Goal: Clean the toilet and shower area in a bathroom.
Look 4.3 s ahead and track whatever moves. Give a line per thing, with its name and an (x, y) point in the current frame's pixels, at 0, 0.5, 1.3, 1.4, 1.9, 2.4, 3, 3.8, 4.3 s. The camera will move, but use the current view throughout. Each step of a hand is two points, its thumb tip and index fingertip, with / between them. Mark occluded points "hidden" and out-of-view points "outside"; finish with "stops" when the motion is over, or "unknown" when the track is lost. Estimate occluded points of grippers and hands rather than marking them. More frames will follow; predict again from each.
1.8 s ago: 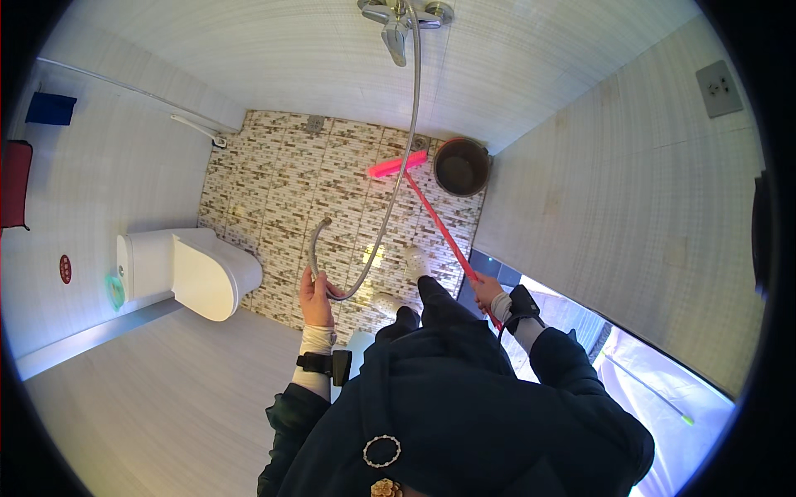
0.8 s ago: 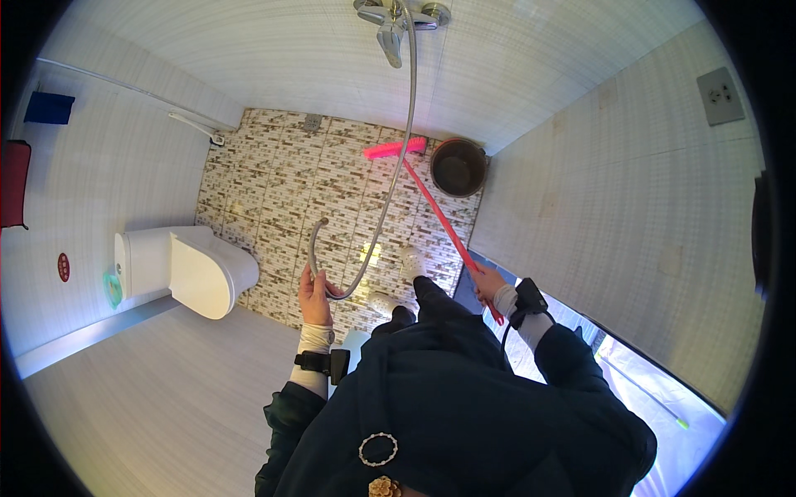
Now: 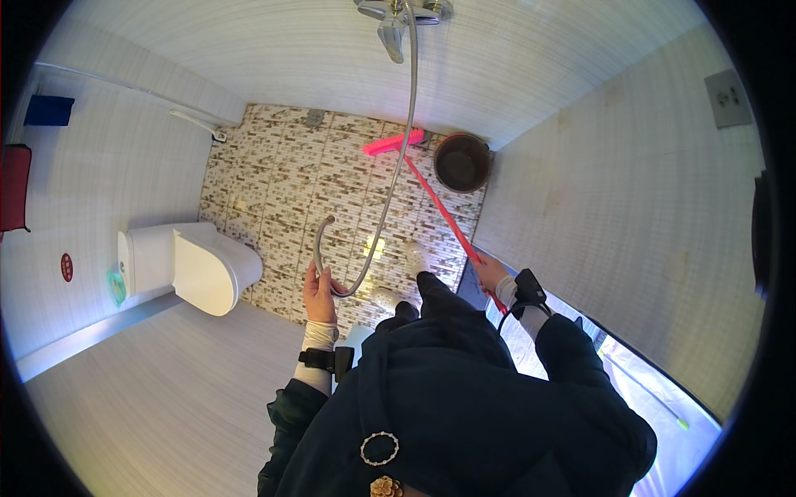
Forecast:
pink broom with red handle: (433, 199) (438, 207) (423, 215) (424, 217) (434, 225) (454, 201) (483, 194) (502, 146) (502, 146)
metal shower hose: (399, 166) (399, 167) (398, 171) (400, 171) (394, 160) (401, 154) (393, 147) (388, 147) (369, 174)
left hand: (326, 270)/(325, 260) (329, 269)/(326, 257) (319, 281)/(322, 273) (313, 277)/(320, 272) (311, 261)/(314, 259) (310, 261)/(314, 256) (314, 251)/(319, 246) (295, 261)/(306, 259) (288, 271)/(296, 262)
right hand: (474, 262)/(471, 259) (483, 285)/(480, 276) (474, 286)/(472, 283) (474, 283)/(473, 282) (467, 263)/(457, 253) (492, 216)/(482, 212) (527, 173)/(514, 171) (426, 79)/(423, 74) (385, 57)/(401, 65)

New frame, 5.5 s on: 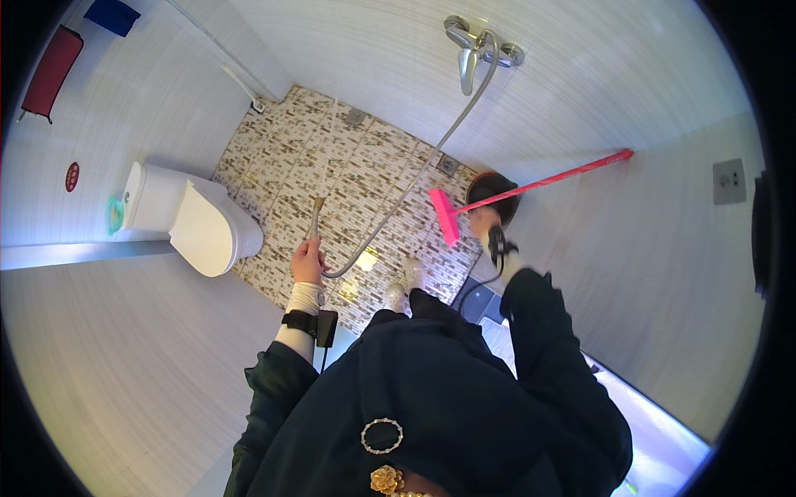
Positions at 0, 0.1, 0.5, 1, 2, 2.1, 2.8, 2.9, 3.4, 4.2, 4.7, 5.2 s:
metal shower hose: (412, 184) (415, 188) (419, 194) (426, 183) (456, 176) (454, 173) (451, 151) (451, 150) (443, 153) (455, 201) (479, 231) (451, 229)
left hand: (312, 239)/(319, 240) (321, 236)/(327, 239) (344, 250)/(345, 252) (390, 265)/(385, 268) (409, 243)/(402, 247) (409, 241)/(402, 245) (401, 223)/(393, 227) (402, 223)/(393, 227) (397, 223)/(389, 225) (443, 302)/(432, 307) (443, 332)/(435, 334) (446, 349)/(437, 349)
right hand: (463, 211)/(467, 216) (481, 269)/(484, 269) (493, 379)/(490, 379) (491, 364)/(489, 362) (489, 315)/(484, 313) (489, 308)/(484, 307) (465, 277)/(464, 284) (475, 309)/(474, 316) (491, 367)/(487, 365) (535, 380)/(533, 378) (517, 380)/(515, 380) (528, 351)/(526, 350)

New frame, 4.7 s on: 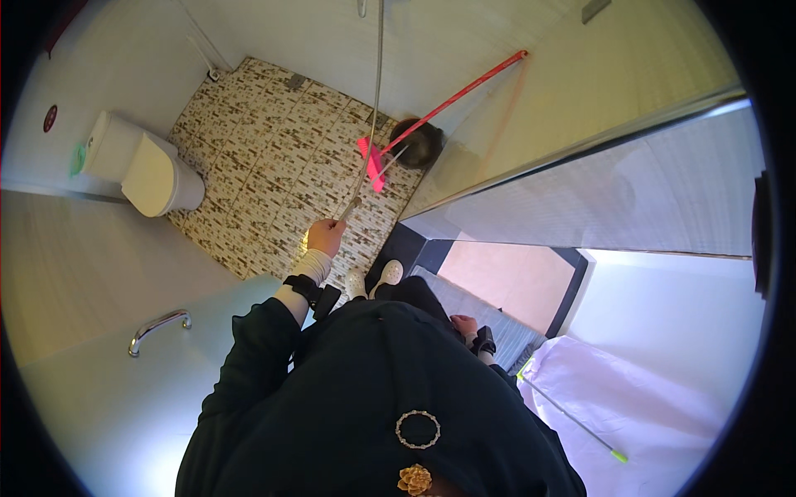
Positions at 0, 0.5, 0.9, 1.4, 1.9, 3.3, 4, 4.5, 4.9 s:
metal shower hose: (374, 118) (348, 118) (352, 124) (378, 114) (341, 124) (351, 123) (358, 123) (352, 125) (365, 120)
left hand: (344, 222)/(338, 230) (348, 241)/(342, 247) (363, 245)/(357, 251) (358, 251)/(354, 256) (352, 250)/(348, 253) (347, 252)/(342, 259) stops
right hand: (451, 316)/(450, 317) (461, 282)/(459, 283) (467, 259)/(463, 263) (464, 262)/(461, 265) (464, 269)/(460, 271) stops

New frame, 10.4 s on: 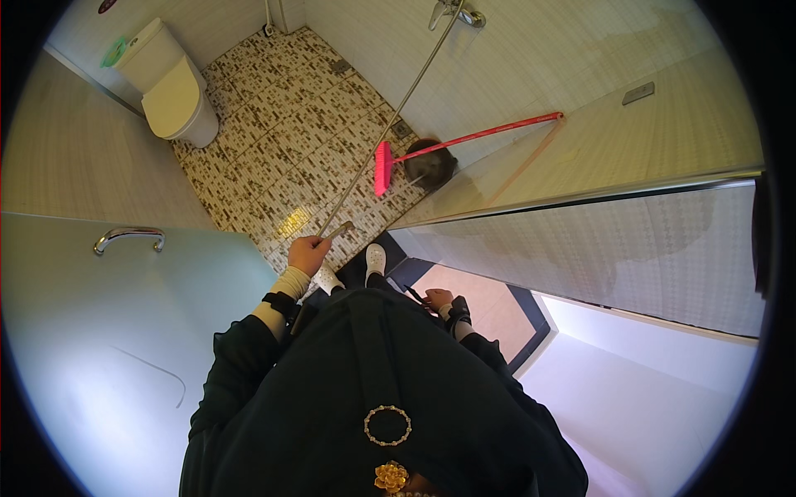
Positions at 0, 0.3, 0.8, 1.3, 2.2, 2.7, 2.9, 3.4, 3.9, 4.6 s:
left hand: (329, 242)/(323, 245) (329, 241)/(325, 244) (329, 241)/(325, 244) (328, 242)/(322, 245) (329, 216)/(322, 219) (351, 207)/(345, 211) (362, 215)/(355, 218) (375, 231)/(382, 214) (397, 245)/(420, 232) (391, 215)/(381, 217)
right hand: (427, 291)/(423, 292) (427, 291)/(423, 292) (426, 290)/(423, 292) (426, 291)/(422, 293) (376, 208)/(374, 220) (346, 195)/(345, 210) (361, 199)/(360, 212) (390, 214)/(387, 226) (409, 223)/(404, 233) (402, 175)/(392, 184)

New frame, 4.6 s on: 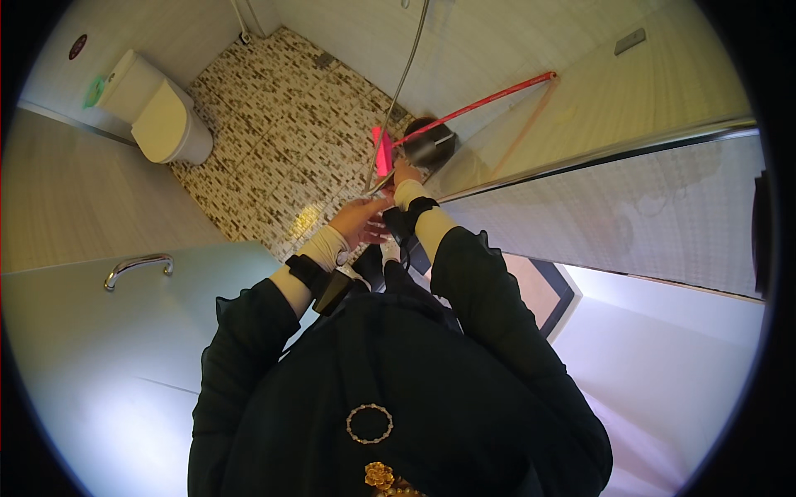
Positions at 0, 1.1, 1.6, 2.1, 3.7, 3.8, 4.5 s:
metal shower hose: (393, 104) (392, 110) (395, 106) (386, 107) (370, 109) stops
left hand: (391, 203)/(382, 206) (379, 215)/(374, 204) (384, 216)/(379, 208) (376, 216)/(372, 216) (348, 231)/(344, 231) stops
right hand: (399, 159)/(391, 170) (390, 185)/(387, 195) (392, 192)/(391, 203) (396, 204)/(393, 226) (445, 255)/(442, 264) stops

